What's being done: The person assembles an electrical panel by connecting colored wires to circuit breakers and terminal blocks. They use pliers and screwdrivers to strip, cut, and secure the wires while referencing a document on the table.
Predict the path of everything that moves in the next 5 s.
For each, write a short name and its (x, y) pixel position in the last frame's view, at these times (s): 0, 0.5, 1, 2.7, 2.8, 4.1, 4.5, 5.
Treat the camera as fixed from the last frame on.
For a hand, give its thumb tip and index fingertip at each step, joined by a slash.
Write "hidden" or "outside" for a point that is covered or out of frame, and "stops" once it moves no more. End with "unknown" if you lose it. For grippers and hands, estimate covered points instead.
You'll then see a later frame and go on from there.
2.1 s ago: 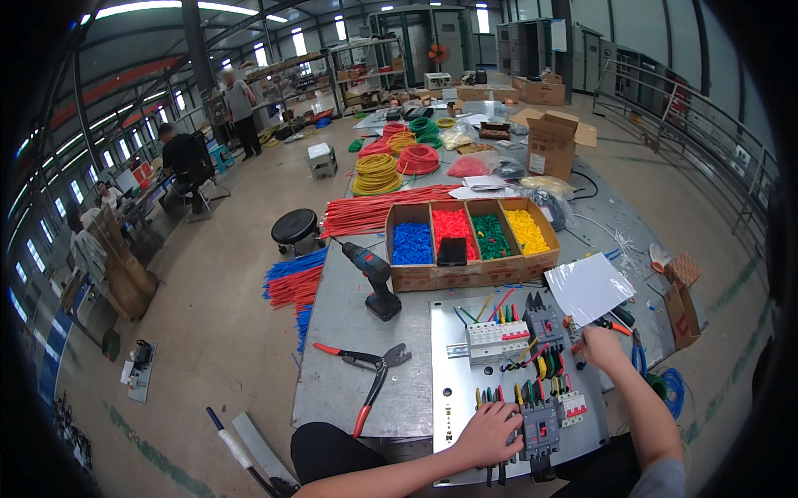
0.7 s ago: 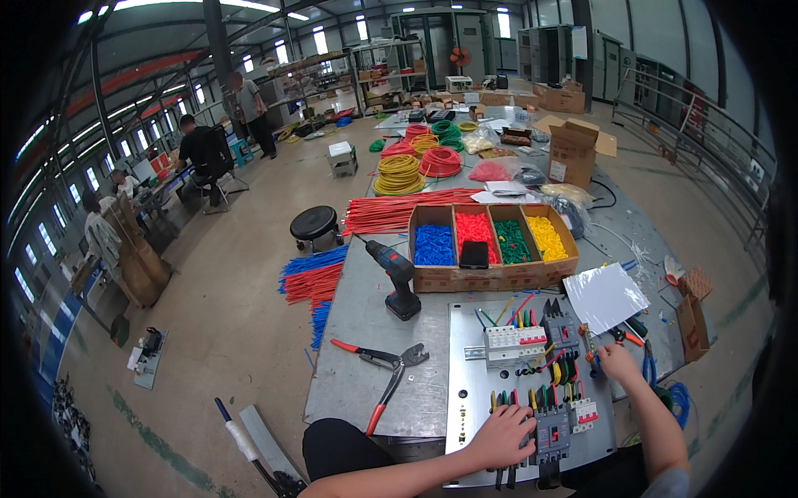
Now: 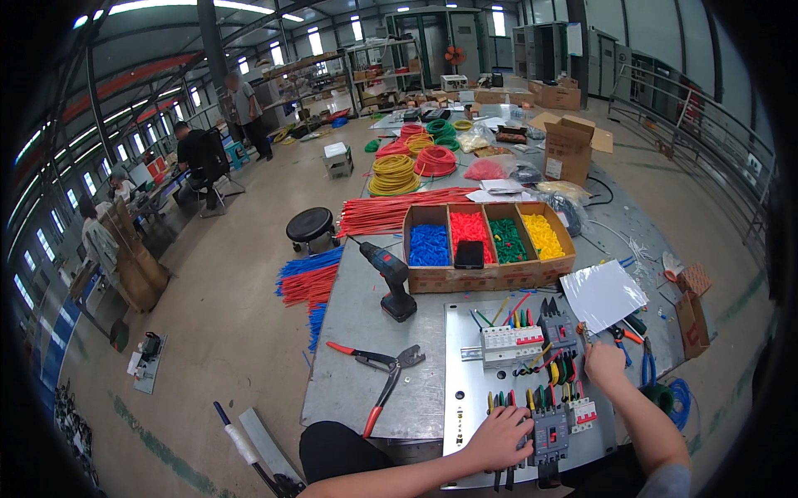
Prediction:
left hand: (529, 442)/(525, 430) (531, 441)/(527, 429) (525, 444)/(522, 430) (510, 439)/(511, 427) (509, 439)/(510, 425) unknown
right hand: (589, 349)/(596, 357) (588, 347)/(598, 344) (587, 350)/(597, 350) (558, 338)/(559, 338) (556, 334)/(556, 335) (597, 348)/(600, 356) (593, 350)/(598, 362) (594, 343)/(598, 343)

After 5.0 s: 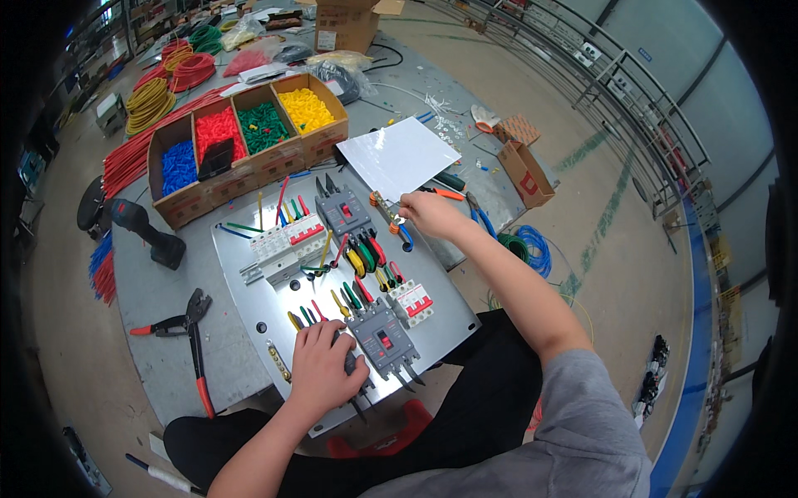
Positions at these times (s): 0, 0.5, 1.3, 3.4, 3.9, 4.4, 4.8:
small silver open-end wrench: (394, 205) (409, 222) (392, 206) (398, 211) stops
right hand: (399, 212)/(405, 211) (413, 223)/(416, 233) (405, 213)/(407, 213) (407, 222)/(409, 211) (405, 218)/(410, 213) stops

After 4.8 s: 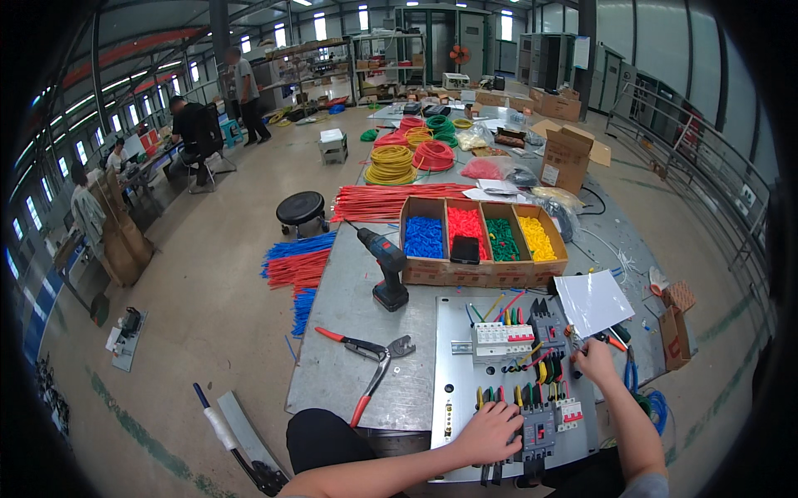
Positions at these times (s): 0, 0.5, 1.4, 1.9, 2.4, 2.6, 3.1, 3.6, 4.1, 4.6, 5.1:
small silver open-end wrench: (579, 345) (583, 345) (579, 345) (579, 350) (585, 343) (583, 344) (596, 353) (593, 359) (582, 358) (591, 339) (587, 358)
left hand: (518, 437)/(516, 423) (518, 438)/(518, 423) (516, 433)/(515, 423) (513, 435)/(511, 426) (507, 435)/(506, 427) (504, 435)/(504, 428) (501, 442)/(505, 432) (503, 443)/(507, 433) (504, 441)/(509, 430) stops
right hand: (577, 354)/(586, 353) (581, 349)/(588, 351) (581, 354)/(588, 354) (575, 361)/(585, 358) (592, 343)/(587, 347) (591, 341)/(586, 345) (601, 352)/(597, 354) (598, 358)/(596, 361) (588, 357)/(586, 358) (602, 343)/(597, 341) (590, 362)/(591, 364)

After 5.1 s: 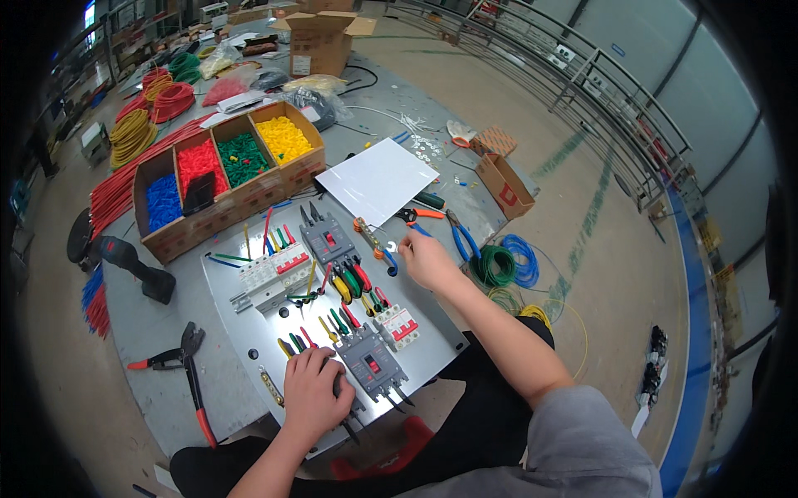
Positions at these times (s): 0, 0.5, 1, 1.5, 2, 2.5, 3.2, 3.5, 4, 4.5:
small silver open-end wrench: (394, 247) (384, 247) (395, 215) (387, 249) (389, 271) (392, 215) hidden hidden hidden hidden
left hand: (341, 381)/(339, 372) (342, 383)/(339, 374) (341, 382)/(338, 372) (341, 383)/(339, 373) (340, 383)/(338, 374) (341, 383)/(337, 374) (324, 381)/(321, 370) stops
right hand: (400, 250)/(403, 251) (393, 246)/(396, 244) (403, 214)/(405, 217) (392, 249)/(402, 259) (379, 248)/(386, 267) (387, 228)/(400, 227) (357, 247)/(358, 246) (354, 251)/(354, 247) stops

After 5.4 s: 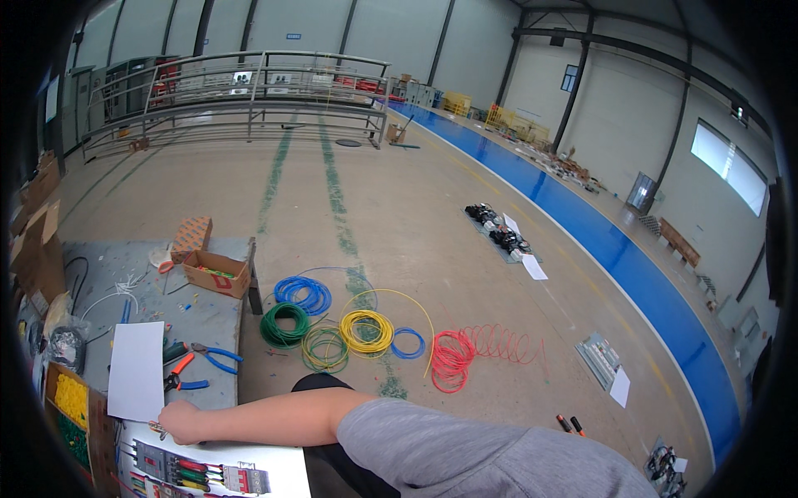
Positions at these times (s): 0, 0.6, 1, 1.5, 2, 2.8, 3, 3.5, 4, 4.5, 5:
right hand: (184, 434)/(180, 427) (184, 435)/(181, 428) (186, 430)/(184, 424) (187, 422)/(184, 409) (187, 418)/(187, 404) (190, 422)/(187, 404) stops

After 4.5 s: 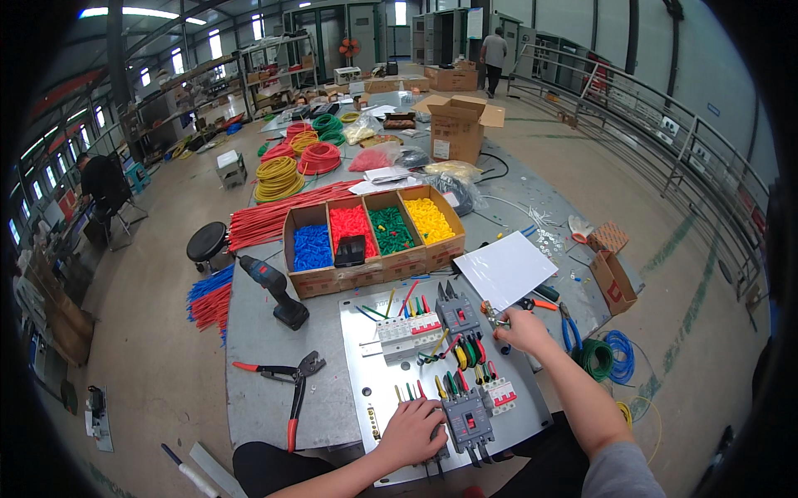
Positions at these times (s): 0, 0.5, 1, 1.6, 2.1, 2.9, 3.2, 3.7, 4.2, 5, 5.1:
left hand: (441, 429)/(441, 422) (441, 428)/(441, 422) (441, 428)/(440, 422) (441, 429)/(441, 422) (441, 428)/(440, 422) (439, 430)/(438, 422) (437, 421)/(435, 411) (397, 407)/(395, 423) (377, 400)/(373, 415) stops
right hand: (498, 333)/(507, 323) (497, 334)/(505, 323) (497, 333)/(508, 324) (498, 335)/(506, 324) (497, 335)/(499, 326) (495, 330)/(499, 327) (476, 335)/(481, 333) (437, 372)/(432, 370) (517, 336)/(520, 333) (493, 332)/(504, 330) (493, 332)/(504, 330)

